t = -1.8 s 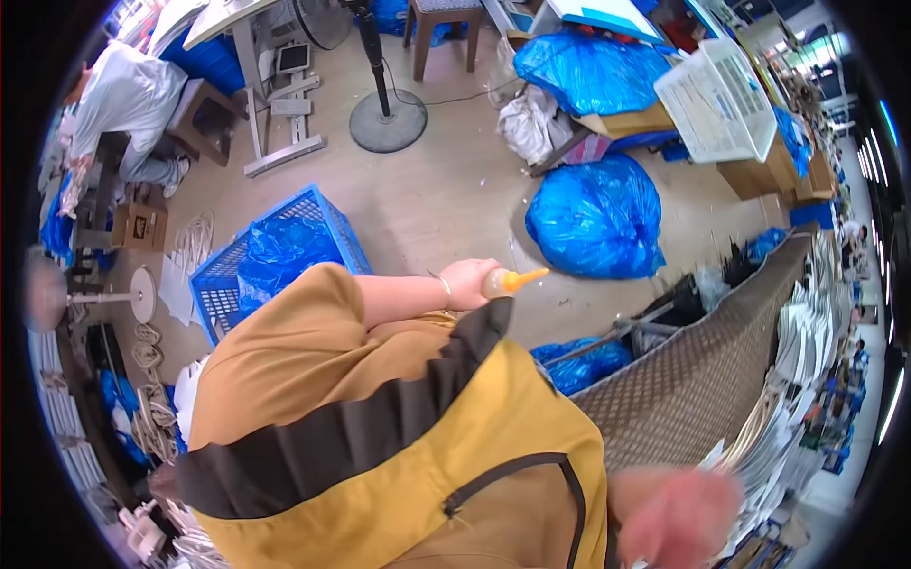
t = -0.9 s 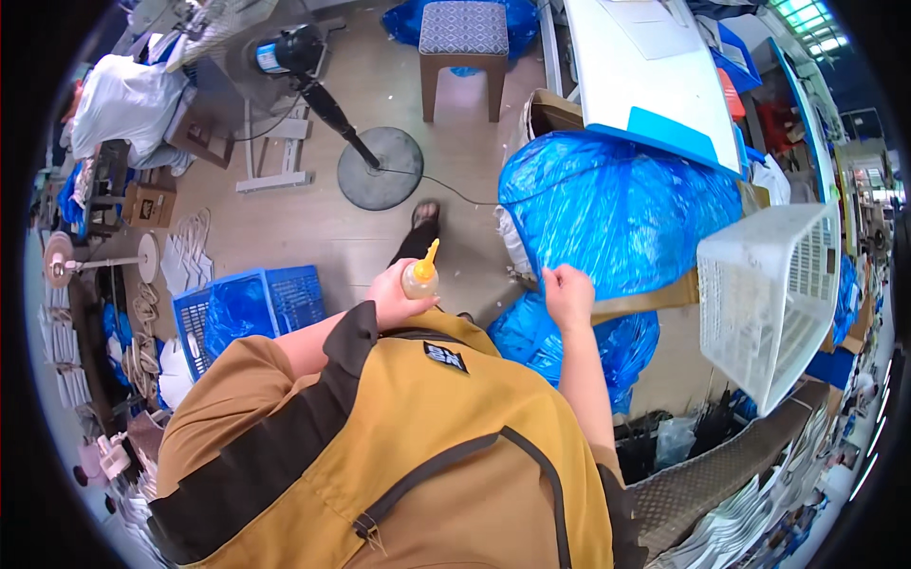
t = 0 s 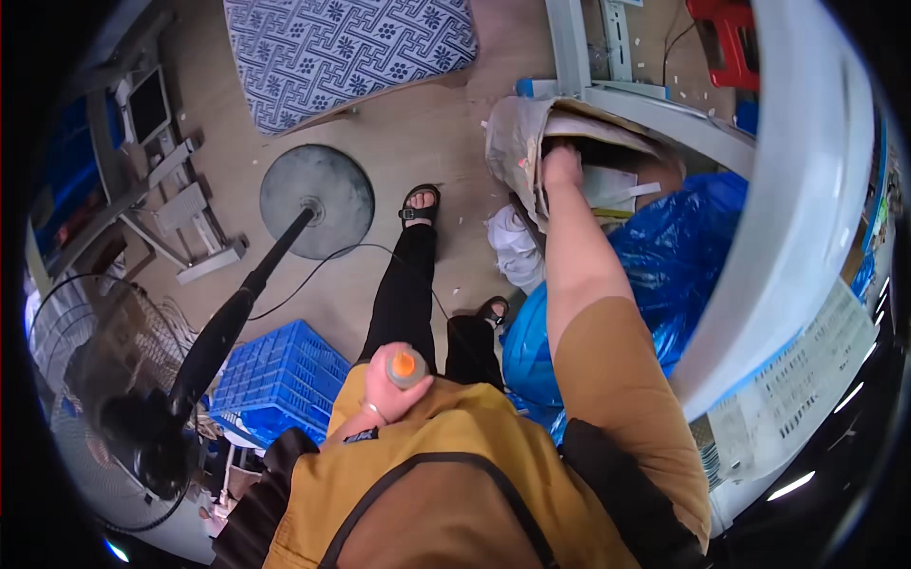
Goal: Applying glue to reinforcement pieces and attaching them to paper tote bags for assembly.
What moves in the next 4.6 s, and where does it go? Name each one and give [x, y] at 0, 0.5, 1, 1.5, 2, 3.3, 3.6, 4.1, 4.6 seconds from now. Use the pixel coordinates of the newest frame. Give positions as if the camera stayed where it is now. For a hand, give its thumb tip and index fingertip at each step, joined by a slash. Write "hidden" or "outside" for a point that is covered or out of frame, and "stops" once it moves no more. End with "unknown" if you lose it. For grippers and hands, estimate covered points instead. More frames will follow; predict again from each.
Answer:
glue bottle with orange nozzle: [404, 367] [413, 353] [450, 402] [521, 530] [532, 536] [544, 490] [539, 491] [526, 549] [554, 559]
small white scrap: hidden [595, 154] [497, 341] [567, 515] [582, 530] [609, 518] [605, 511] [616, 538] [653, 555]
left hand: [425, 376]/[402, 345] [433, 369]/[411, 338] [465, 424]/[456, 375] [525, 540]/[549, 516] [528, 545]/[556, 523] [535, 510]/[544, 473] [532, 512]/[537, 472] [523, 564]/[539, 533] outside/[569, 537]
right hand: [549, 152]/[557, 141] [601, 166]/[604, 166] [516, 344]/[508, 334] [596, 502]/[591, 498] [598, 528]/[607, 520] [616, 520]/[629, 512] [609, 514]/[628, 505] [621, 539]/[619, 535] [653, 555]/[648, 552]

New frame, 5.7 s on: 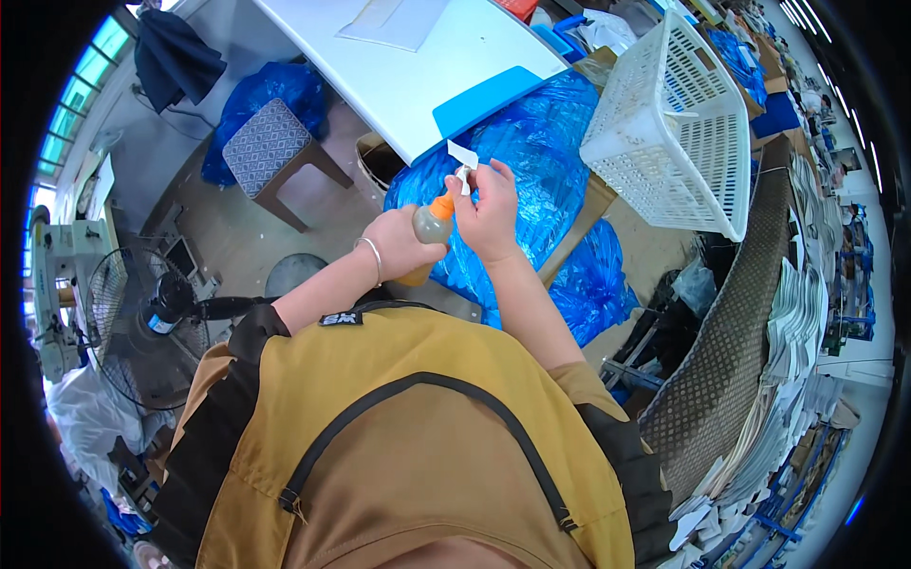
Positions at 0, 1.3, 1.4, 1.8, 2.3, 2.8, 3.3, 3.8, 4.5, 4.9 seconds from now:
glue bottle with orange nozzle: [430, 226] [413, 232] [407, 236] [401, 241] [404, 238] [394, 275] [407, 245] [409, 224] [436, 264] [434, 243]
small white scrap: [463, 156] [435, 166] [429, 167] [420, 164] [426, 161] [504, 164] [445, 180] [454, 190] [450, 192] [459, 183]
left hand: [445, 250]/[418, 234] [429, 245]/[401, 244] [425, 244]/[395, 244] [412, 230]/[410, 241] [409, 217]/[425, 226] [399, 265]/[415, 266] [425, 242]/[420, 223] [420, 250]/[398, 211] [440, 265]/[430, 220] [460, 255]/[441, 226]
right hand: [451, 180]/[462, 184] [442, 163]/[449, 182] [437, 163]/[442, 182] [426, 156]/[430, 175] [432, 150]/[443, 169] [512, 154]/[519, 167] [468, 166]/[453, 178] [469, 204]/[456, 189] [456, 195]/[456, 186] [454, 198]/[459, 181]

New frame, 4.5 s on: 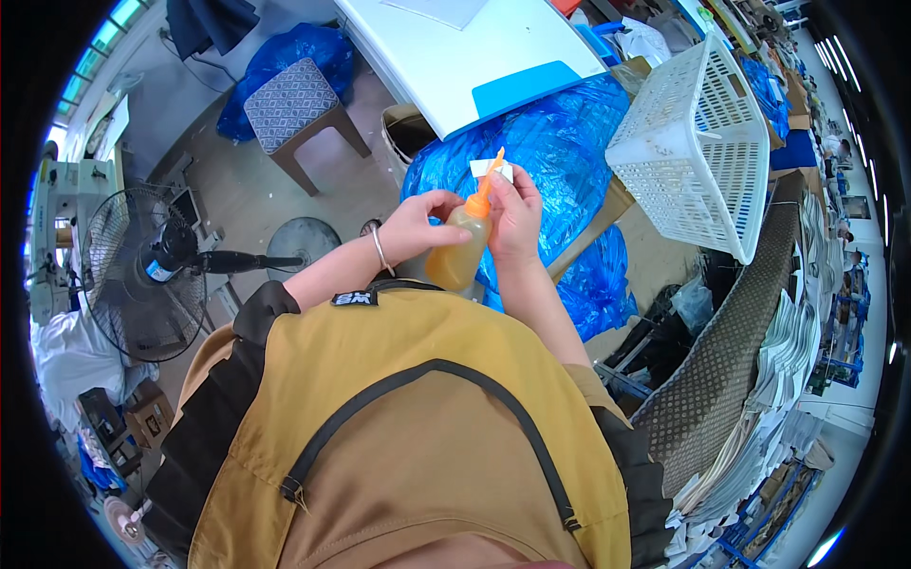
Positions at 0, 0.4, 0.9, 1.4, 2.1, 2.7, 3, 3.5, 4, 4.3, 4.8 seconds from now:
glue bottle with orange nozzle: [463, 239] [462, 219] [453, 213] [454, 211] [425, 235] [424, 242] [427, 240] [438, 223] [415, 218] [405, 214] [386, 213]
small white scrap: [490, 169] [498, 163] [485, 164] [477, 164] [467, 155] [480, 159] [484, 162] [478, 160] [435, 145] [425, 156] [424, 162]
left hand: [468, 240]/[462, 195] [488, 234]/[470, 204] [473, 232]/[449, 200] [470, 235]/[444, 210] [443, 225]/[454, 222] [439, 229]/[457, 226] [445, 232]/[458, 222] [455, 235]/[443, 211] [435, 219]/[430, 191] [410, 203]/[428, 190] [388, 201]/[410, 191]
right hand: [496, 174]/[496, 166] [492, 177]/[497, 162] [489, 178]/[490, 161] [486, 165]/[486, 170] [477, 151]/[477, 157] [492, 159]/[484, 157] [496, 161]/[487, 158] [477, 159]/[471, 164] [438, 142]/[428, 152] [426, 156]/[418, 162] [429, 165]/[423, 160]

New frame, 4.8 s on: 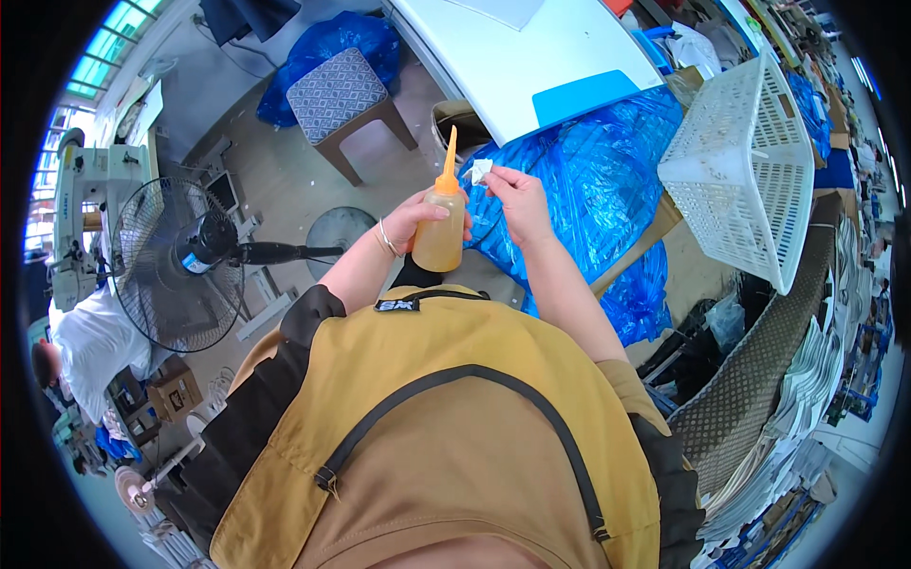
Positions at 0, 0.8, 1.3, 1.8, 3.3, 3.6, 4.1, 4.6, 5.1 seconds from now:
glue bottle with orange nozzle: [441, 223] [331, 164] [374, 171] [401, 193] [392, 199] [392, 199] [403, 203] [395, 207] [391, 200]
small white scrap: [481, 171] [479, 147] [423, 136] [414, 146] [442, 142] [423, 140] [420, 145] [477, 122] hidden
left hand: [445, 213]/[466, 201] [313, 157]/[354, 150] [361, 149]/[388, 155] [396, 169]/[413, 178] [389, 176]/[417, 179] [388, 174]/[414, 177] [397, 177]/[427, 183] [391, 180]/[420, 188] [388, 173]/[416, 183]
right hand: [486, 175]/[479, 169] [480, 147]/[478, 153] [427, 140]/[424, 134] [416, 144]/[416, 147] [447, 135]/[447, 140] [430, 139]/[426, 141] [425, 143]/[424, 145] [476, 122]/[482, 120] [449, 125]/[442, 138]

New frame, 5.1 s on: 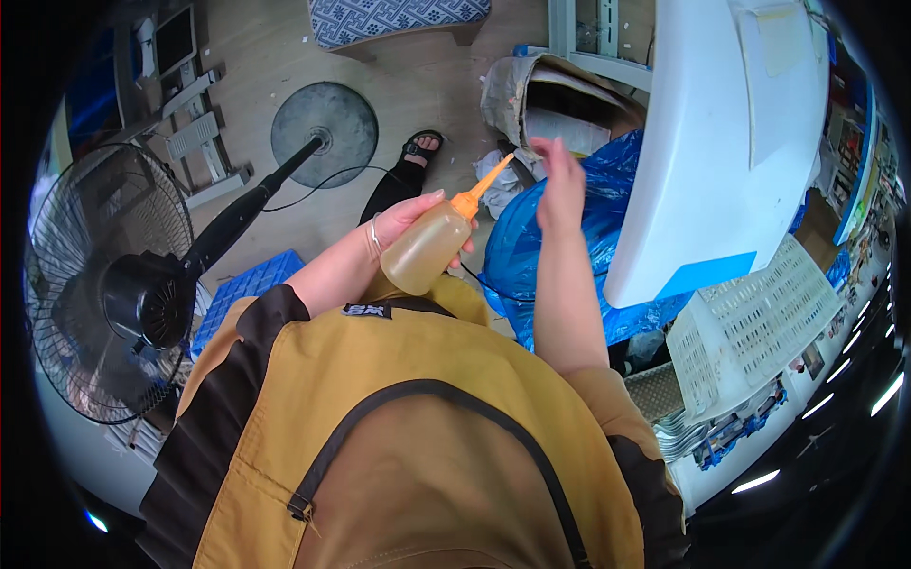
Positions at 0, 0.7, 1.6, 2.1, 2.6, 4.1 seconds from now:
glue bottle with orange nozzle: [431, 243] [474, 346] [396, 478] [385, 486] [364, 473] [374, 486]
left hand: [440, 189]/[475, 226] [519, 324]/[503, 348] [399, 479]/[396, 473] [383, 487]/[387, 493] [439, 463]/[435, 465] [423, 465]/[428, 464]
right hand: [558, 140]/[535, 141] [540, 404]/[540, 396] [374, 465]/[377, 452] [372, 485]/[387, 477] [355, 476]/[364, 470] [374, 464]/[369, 467]

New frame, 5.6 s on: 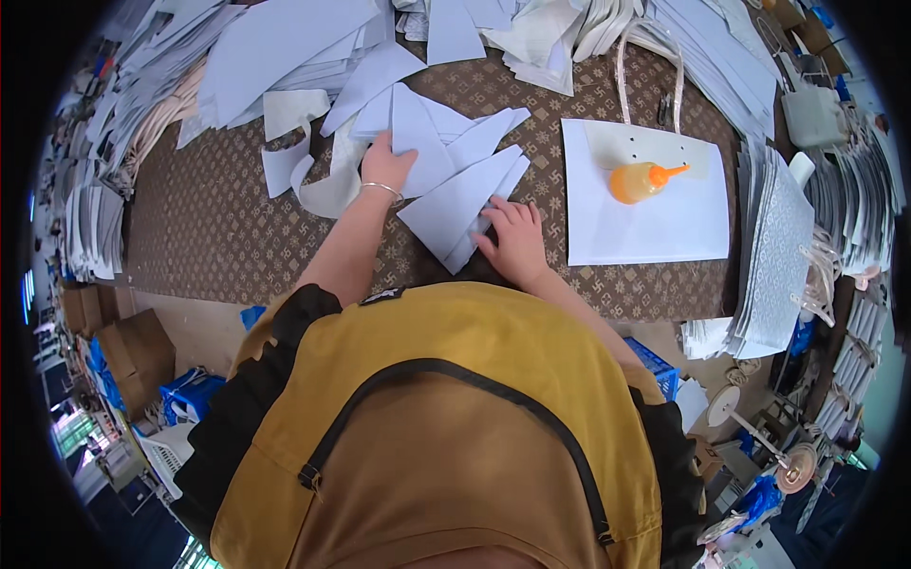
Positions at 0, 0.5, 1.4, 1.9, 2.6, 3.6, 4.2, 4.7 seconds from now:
stack of white triangular reinforcement pieces: [460, 208] [462, 228] [461, 222] [464, 217] [473, 217] [486, 229] [476, 237] [480, 239]
white triangular reinforcement pieces: [419, 138] [463, 156] hidden hidden hidden hidden hidden hidden
white triangular reinforcement pieces: [376, 114] [376, 114] [437, 128] [395, 151] hidden hidden hidden hidden
long curled white piece: [335, 182] [335, 182] [335, 182] [335, 182] [335, 182] [335, 182] [306, 162] [346, 130]
left hand: [408, 152]/[386, 136] [449, 175]/[435, 158] [415, 131]/[429, 93] [393, 157]/[396, 122] [453, 213]/[444, 178] [470, 240]/[469, 217] [288, 161]/[259, 137] [351, 162]/[311, 144]
right hand: [481, 238]/[486, 208] [485, 240]/[490, 210] [480, 256]/[481, 228] [482, 256]/[482, 230] [529, 229]/[546, 206] [495, 244]/[505, 214] [497, 227]/[507, 195] [508, 233]/[532, 206]

